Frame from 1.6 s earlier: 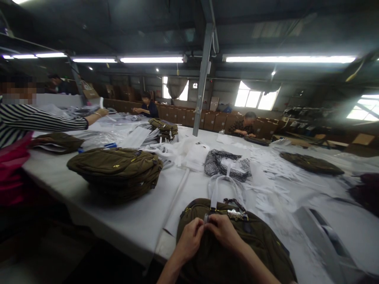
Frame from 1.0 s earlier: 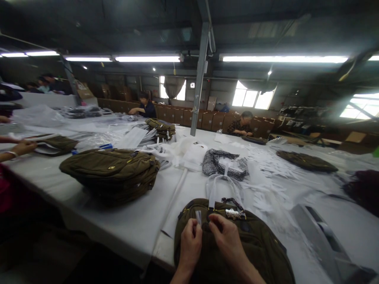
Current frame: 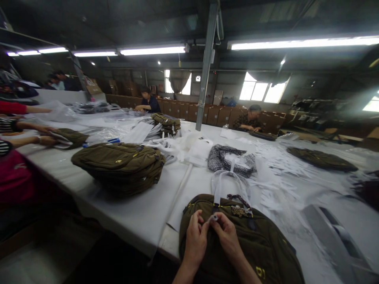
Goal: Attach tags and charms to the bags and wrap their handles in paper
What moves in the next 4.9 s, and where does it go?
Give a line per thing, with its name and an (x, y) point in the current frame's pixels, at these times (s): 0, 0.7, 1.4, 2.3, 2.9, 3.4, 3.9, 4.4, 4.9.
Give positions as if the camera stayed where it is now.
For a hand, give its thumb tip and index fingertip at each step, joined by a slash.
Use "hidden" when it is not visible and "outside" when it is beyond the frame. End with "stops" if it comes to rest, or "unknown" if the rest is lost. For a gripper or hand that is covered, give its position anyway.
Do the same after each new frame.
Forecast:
olive green handbag with white-wrapped handles: (240, 243) (240, 243) (243, 247) (238, 235) (236, 237) (234, 238) (231, 231) stops
small white paper wrap: (214, 219) (213, 216) (211, 215) (207, 212) stops
small white paper wrap: hidden hidden hidden hidden hidden (233, 201) (205, 196) (203, 197) (198, 198)
left hand: (206, 221)/(205, 215) (205, 230)/(211, 222) (198, 202)/(198, 201) (199, 210)/(196, 207) (198, 207)/(196, 205) (200, 207)/(199, 205) (199, 207)/(199, 206) (198, 207)/(199, 206) (197, 209)/(195, 206)
right hand: (212, 220)/(212, 220) (211, 217)/(211, 218) (213, 216)/(212, 217) (275, 209)/(272, 215) (277, 211)/(274, 209) (234, 199)/(237, 205) (205, 190)/(208, 195) (204, 192)/(205, 196) (198, 200)/(199, 205)

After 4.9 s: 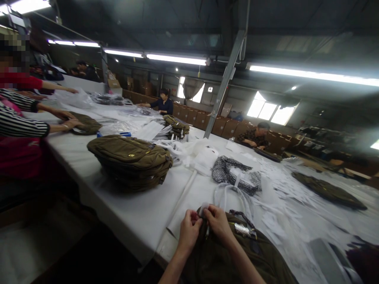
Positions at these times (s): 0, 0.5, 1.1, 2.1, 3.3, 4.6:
right hand: (204, 210)/(203, 215) (206, 208)/(202, 207) (201, 210)/(200, 216) (201, 212)/(198, 215) (203, 212)/(201, 216) (203, 210)/(203, 218)

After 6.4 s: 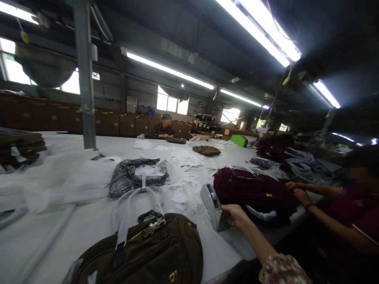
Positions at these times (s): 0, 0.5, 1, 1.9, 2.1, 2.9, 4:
right hand: (221, 206)/(223, 209) (227, 216)/(227, 220) (213, 234)/(212, 240) outside (67, 283)/outside (72, 279)/outside outside

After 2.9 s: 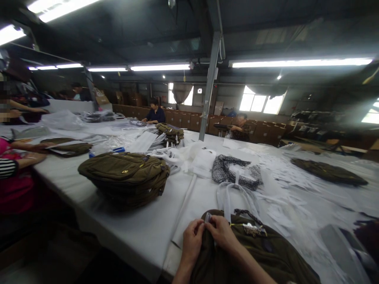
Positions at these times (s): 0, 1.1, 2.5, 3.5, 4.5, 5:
olive green handbag with white-wrapped handles: (252, 252) (252, 252) (252, 252) (241, 262) (212, 253) (212, 253)
small white paper wrap: (208, 218) (202, 217) (210, 218) (201, 220) (194, 212) (190, 208)
left hand: (203, 223)/(206, 223) (202, 223)/(204, 227) (200, 224)/(200, 220) (204, 225)/(200, 222) (281, 256)/(278, 246) outside
right hand: (208, 223)/(207, 229) (209, 226)/(203, 221) (211, 221)/(209, 221) (291, 265)/(297, 257) outside outside

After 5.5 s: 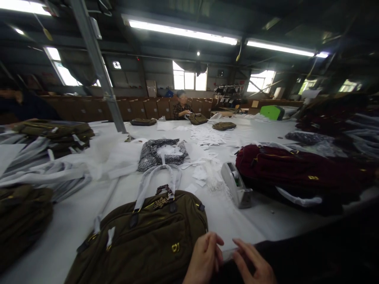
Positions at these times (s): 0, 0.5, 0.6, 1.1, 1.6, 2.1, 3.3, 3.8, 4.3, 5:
leopard-print charm with metal ring: (161, 202) (161, 202) (161, 202) (161, 200) (170, 198) (173, 190) (172, 197) (170, 200) (167, 200) (167, 201)
thin plastic tag fastener: (229, 253) hidden hidden hidden hidden (183, 203) hidden hidden (171, 203) (171, 204)
left hand: (219, 232)/(226, 245) (216, 245)/(222, 262) (217, 247)/(223, 264) (162, 205)/(164, 197) (170, 201)/(169, 199) (175, 188)/(172, 197) (171, 196)/(169, 202) (170, 204)/(169, 204) (167, 195)/(168, 202) (167, 197)/(166, 205)
right hand: (234, 254)/(231, 243) (218, 236)/(215, 236) (222, 228)/(219, 231) (221, 214)/(222, 210) (185, 208)/(181, 210) (189, 206)/(185, 208) (171, 209)/(166, 215) (175, 208)/(172, 212) (177, 205)/(173, 209) (177, 206)/(173, 210)

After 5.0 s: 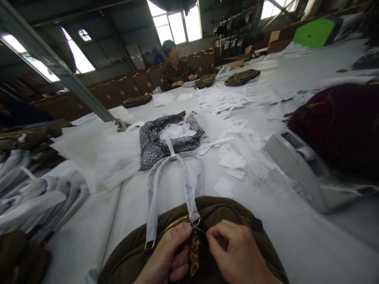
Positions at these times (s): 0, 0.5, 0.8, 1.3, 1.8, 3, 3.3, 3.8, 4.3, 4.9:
leopard-print charm with metal ring: (194, 249) (194, 248) (200, 247) (204, 240) (203, 245) (193, 242) (195, 241) (194, 237) (194, 238) (194, 244)
left hand: (191, 224)/(194, 236) (193, 225)/(195, 234) (193, 226)/(195, 233) (197, 227)/(193, 226) (196, 222)/(198, 227) (193, 225)/(196, 224) (194, 225)/(196, 225) (194, 228)/(195, 230) (178, 218)/(182, 224) (184, 223)/(189, 236)
right hand: (213, 234)/(209, 245) (210, 232)/(205, 242) (209, 233)/(204, 242) (207, 228)/(200, 234) (204, 228)/(199, 237) (199, 225)/(193, 237) (204, 229)/(196, 231) (201, 229)/(197, 238) (209, 230)/(206, 239) (202, 228)/(197, 236)

